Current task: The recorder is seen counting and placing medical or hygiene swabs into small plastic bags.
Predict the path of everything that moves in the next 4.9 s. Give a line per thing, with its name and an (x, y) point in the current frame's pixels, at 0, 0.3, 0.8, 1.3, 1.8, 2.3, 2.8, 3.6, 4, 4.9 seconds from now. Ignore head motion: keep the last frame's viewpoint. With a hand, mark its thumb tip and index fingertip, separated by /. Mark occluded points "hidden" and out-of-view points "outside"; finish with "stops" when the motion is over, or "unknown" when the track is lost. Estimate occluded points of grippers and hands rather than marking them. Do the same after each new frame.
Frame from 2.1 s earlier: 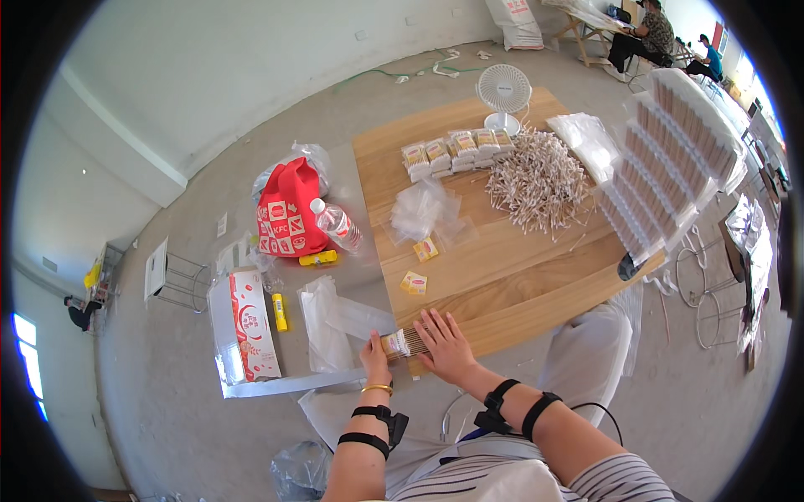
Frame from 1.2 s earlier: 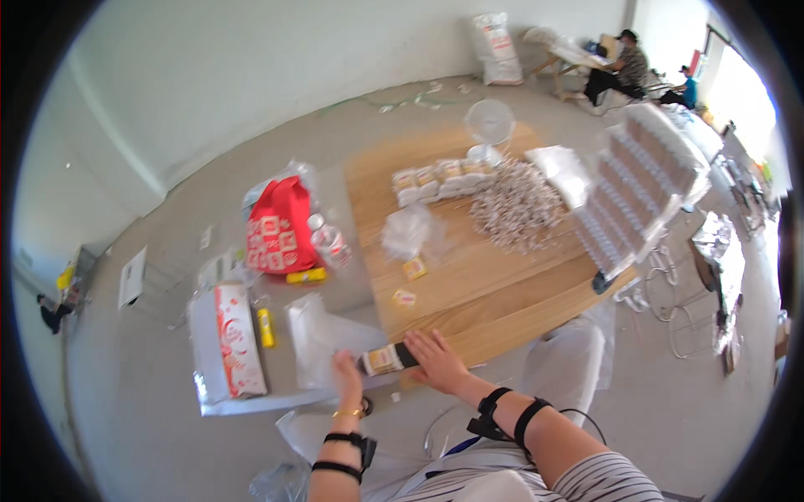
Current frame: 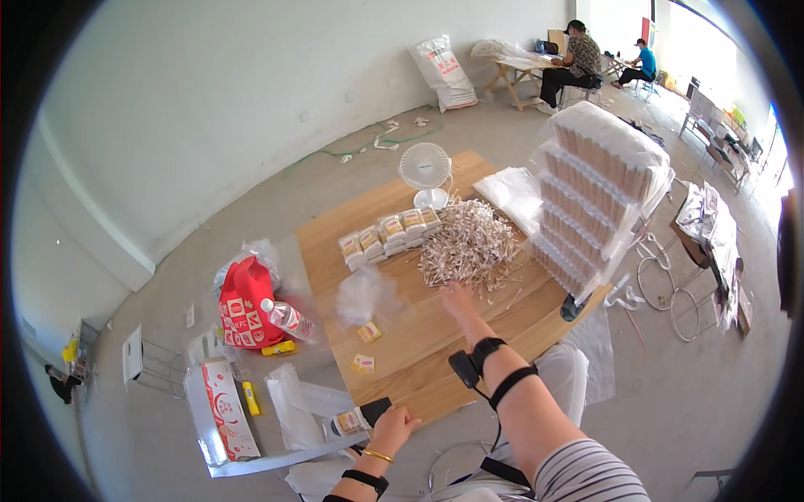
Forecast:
small bunch of cotton swabs: (452, 284) (435, 342) (426, 359) (419, 361) (429, 355) (425, 375) (414, 379) (422, 391) (414, 384) (430, 382)
left hand: (421, 421)/(406, 422) (415, 424)/(400, 425) (417, 402)/(401, 374) (418, 379)/(408, 348) (416, 371)/(417, 359) (411, 392)/(408, 372) (402, 392)/(401, 380) (399, 371)/(396, 370) (405, 382)/(402, 375) (425, 392)/(411, 364)
right hand: (439, 288)/(446, 283) (423, 346)/(415, 343) (451, 370)/(444, 340) (438, 360)/(415, 339) (446, 350)/(437, 342) (447, 344)/(444, 337) (425, 380)/(420, 370) (431, 390)/(431, 385) (426, 389)/(422, 378) (448, 384)/(447, 373)

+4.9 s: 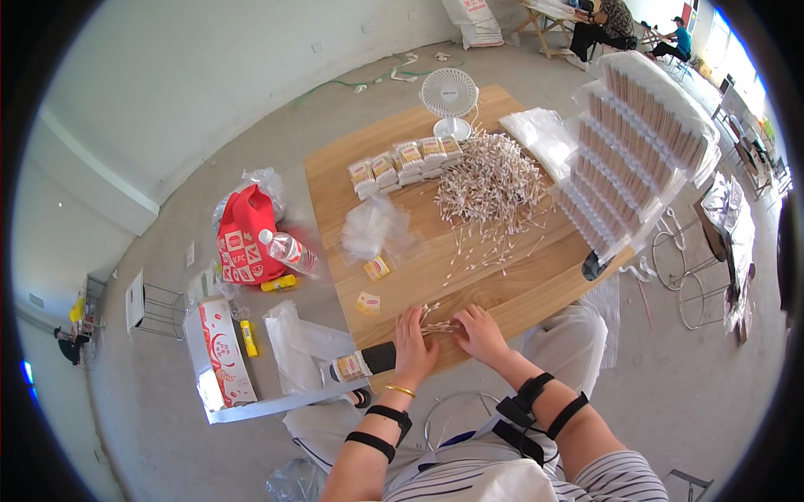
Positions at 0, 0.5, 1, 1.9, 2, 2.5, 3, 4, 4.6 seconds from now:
small bunch of cotton swabs: (437, 328) (437, 322) (436, 320) (423, 320) (427, 322) (426, 325) (422, 325) (416, 311) (416, 316)
left hand: (431, 338)/(419, 307) (428, 340)/(426, 309) (453, 339)/(428, 307) (446, 341)/(421, 308) (445, 340)/(418, 307) (454, 345)/(423, 312) (446, 348)/(420, 314) (442, 336)/(415, 300) (448, 354)/(422, 318)
right hand: (456, 332)/(457, 320) (454, 311)/(453, 307) (459, 276)/(459, 272) (429, 307)/(423, 298) (444, 302)/(439, 294) (458, 302)/(455, 295) (454, 304)/(453, 296) stops

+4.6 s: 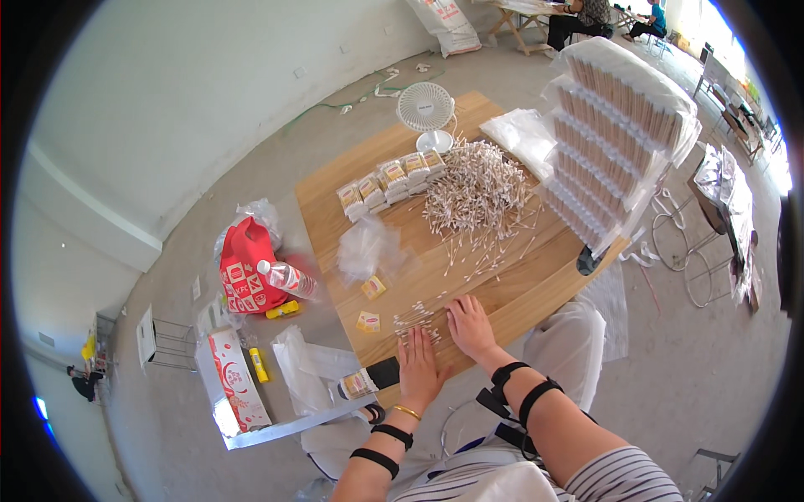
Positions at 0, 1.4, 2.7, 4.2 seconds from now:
small clear swab bag with yellow label: (357, 384) (357, 384) (357, 384) (372, 377)
small bunch of cotton swabs: (417, 330) (421, 345) (432, 348) (387, 373)
left hand: (452, 364)/(423, 331) (445, 366)/(420, 337) (438, 363)/(414, 338) (350, 366)/(358, 375)
right hand: (449, 316)/(448, 307) (434, 327)/(429, 322) (442, 362)/(437, 322) (396, 386)/(390, 352)

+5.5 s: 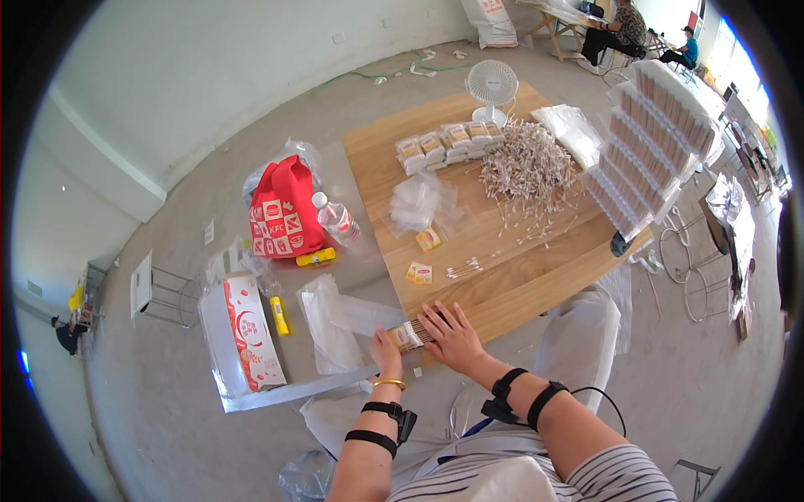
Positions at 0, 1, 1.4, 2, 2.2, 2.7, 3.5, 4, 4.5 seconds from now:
small clear swab bag with yellow label: (402, 336) (404, 335) (407, 335) (403, 335) (397, 334) (395, 333) (339, 367) (380, 369) (379, 383)
left hand: (377, 325)/(389, 331) (381, 324)/(386, 335) (384, 331)/(388, 331) (402, 329)/(395, 330) (401, 328)/(399, 327) (398, 327)/(396, 325) (341, 362)/(339, 351) (380, 367)/(374, 347) (385, 377)/(372, 352)
right hand: (425, 346)/(421, 315) (411, 360)/(419, 317) (429, 331)/(423, 314) (427, 334)/(415, 326) (425, 341)/(413, 337) (418, 328)/(405, 324) (383, 359)/(357, 343) (427, 362)/(398, 340) (442, 379)/(424, 368)

